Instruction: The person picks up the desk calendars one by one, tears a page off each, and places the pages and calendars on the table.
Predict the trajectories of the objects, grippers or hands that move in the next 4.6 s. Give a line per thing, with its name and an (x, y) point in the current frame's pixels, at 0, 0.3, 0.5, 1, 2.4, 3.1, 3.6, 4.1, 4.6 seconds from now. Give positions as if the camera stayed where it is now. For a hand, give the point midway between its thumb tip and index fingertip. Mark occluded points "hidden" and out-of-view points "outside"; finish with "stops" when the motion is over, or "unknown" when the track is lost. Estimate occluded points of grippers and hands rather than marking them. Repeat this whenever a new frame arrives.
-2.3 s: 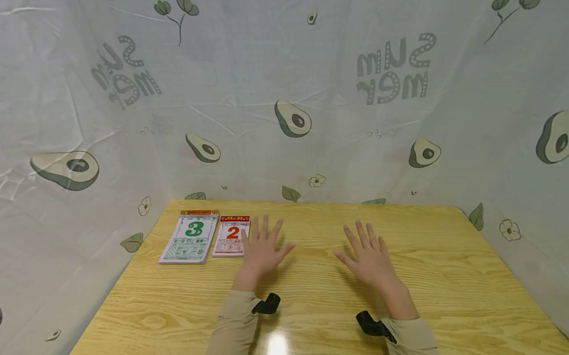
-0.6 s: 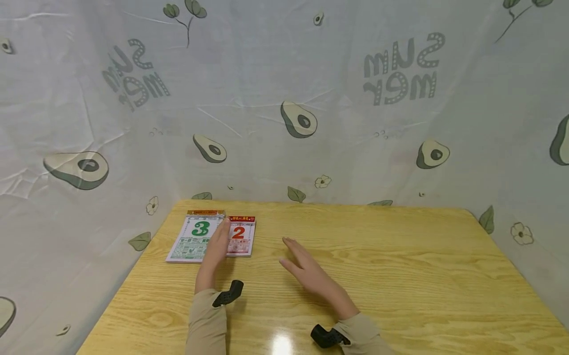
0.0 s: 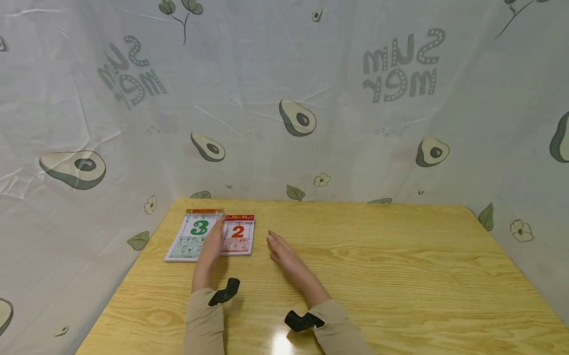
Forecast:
small tear-off calendar with red header: (237, 235) (239, 235) (241, 235) (244, 236) (247, 235) (248, 235) (253, 232) (264, 229) (277, 231)
calendar page with red number 2: (237, 237) (239, 237) (241, 237) (244, 238) (247, 237) (248, 237) (253, 234) (264, 231) (277, 233)
left hand: (228, 217) (226, 217) (225, 218) (224, 222) (230, 223) (239, 230) (244, 228) (255, 226) (267, 227)
right hand: (275, 234) (271, 234) (271, 234) (278, 234) (283, 233) (284, 233) (289, 231) (297, 231) (306, 236)

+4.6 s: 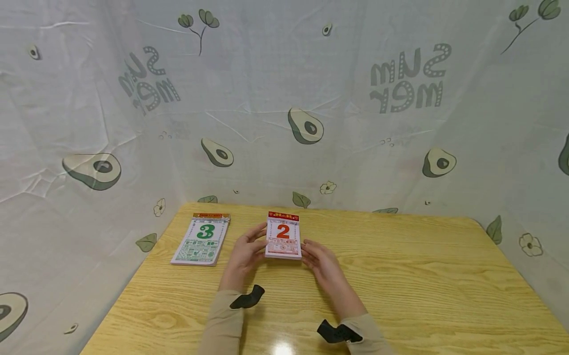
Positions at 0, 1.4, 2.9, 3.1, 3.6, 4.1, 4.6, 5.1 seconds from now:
small tear-off calendar with red header: (283, 236) (313, 242) (313, 244) stops
calendar page with red number 2: (283, 238) (313, 244) (313, 246) (313, 247) (315, 246) stops
left hand: (273, 232) (301, 238) (301, 234) (301, 234) (303, 234) stops
right hand: (311, 243) (337, 251) (331, 248) (326, 252) (314, 265) (315, 266) (317, 263) (323, 259)

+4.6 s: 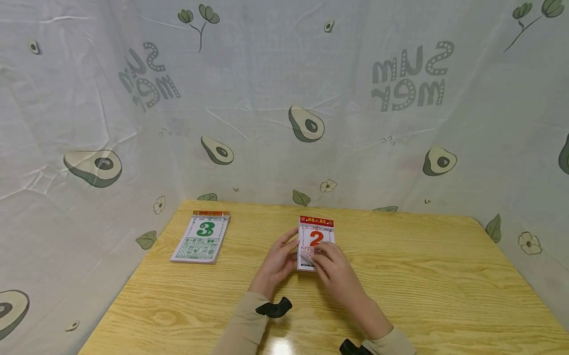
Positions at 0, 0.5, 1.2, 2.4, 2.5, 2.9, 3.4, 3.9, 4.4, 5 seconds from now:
small tear-off calendar with red header: (316, 244) (317, 245) (320, 248) (325, 270) (325, 270) (328, 270) (331, 274) (337, 278) stops
calendar page with red number 2: (316, 243) (318, 243) (321, 244) (326, 247) (327, 246) (333, 244) (341, 244) (349, 248) (356, 250) (358, 251)
left hand: (305, 233) (307, 234) (310, 235) (316, 245) (316, 246) (322, 251) (327, 255) (332, 260) stops
right hand: (318, 261) (323, 257) (330, 250) (337, 246) (338, 246) (347, 241) (357, 234) (363, 231) (370, 232) (372, 232)

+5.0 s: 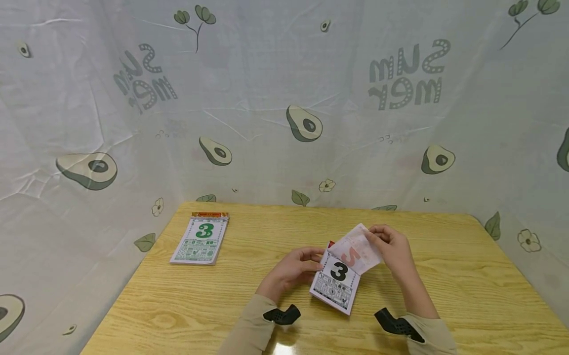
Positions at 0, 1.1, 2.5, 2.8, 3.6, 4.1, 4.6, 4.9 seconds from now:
small tear-off calendar with red header: (338, 277) (334, 278) (331, 271) (330, 267) (329, 265) stops
calendar page with red number 2: (357, 250) (354, 250) (348, 245) (345, 245) (336, 245) (343, 243) (347, 242) (348, 242)
left hand: (331, 260) (328, 262) (325, 255) (323, 253) (322, 251) stops
right hand: (372, 231) (369, 230) (365, 231) (358, 239) (345, 245) (358, 235) (365, 233) (366, 232)

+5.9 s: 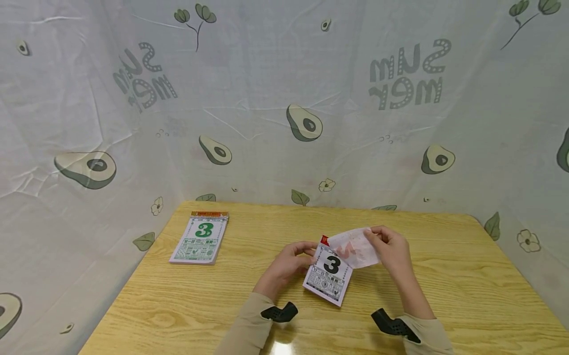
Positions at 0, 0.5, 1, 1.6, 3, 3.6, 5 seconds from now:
small tear-off calendar with red header: (330, 271) (330, 264) (330, 260) (324, 255) (319, 252) (322, 251) (345, 247)
calendar page with red number 2: (354, 248) (353, 242) (353, 239) (366, 233) (386, 226) (390, 227) (414, 231)
left hand: (323, 254) (322, 250) (321, 246) (316, 245) (310, 242) (312, 242) (334, 238)
right hand: (370, 232) (371, 230) (374, 227) (386, 224) (410, 222) (414, 222) (438, 222)

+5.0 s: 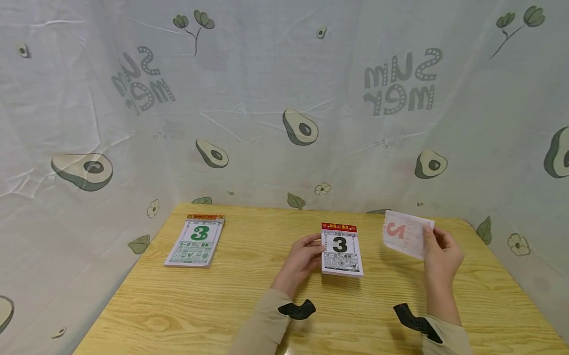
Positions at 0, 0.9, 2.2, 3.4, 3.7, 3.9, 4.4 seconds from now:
small tear-off calendar with red header: (340, 249) (356, 246) (373, 250) (381, 254) stops
calendar page with red number 2: (407, 234) (424, 237) (445, 246) (421, 253) stops
left hand: (329, 241) (345, 237) (362, 241) (372, 242) stops
right hand: (430, 225) (446, 230) (459, 244) (439, 258) (432, 261) (429, 262) (426, 266)

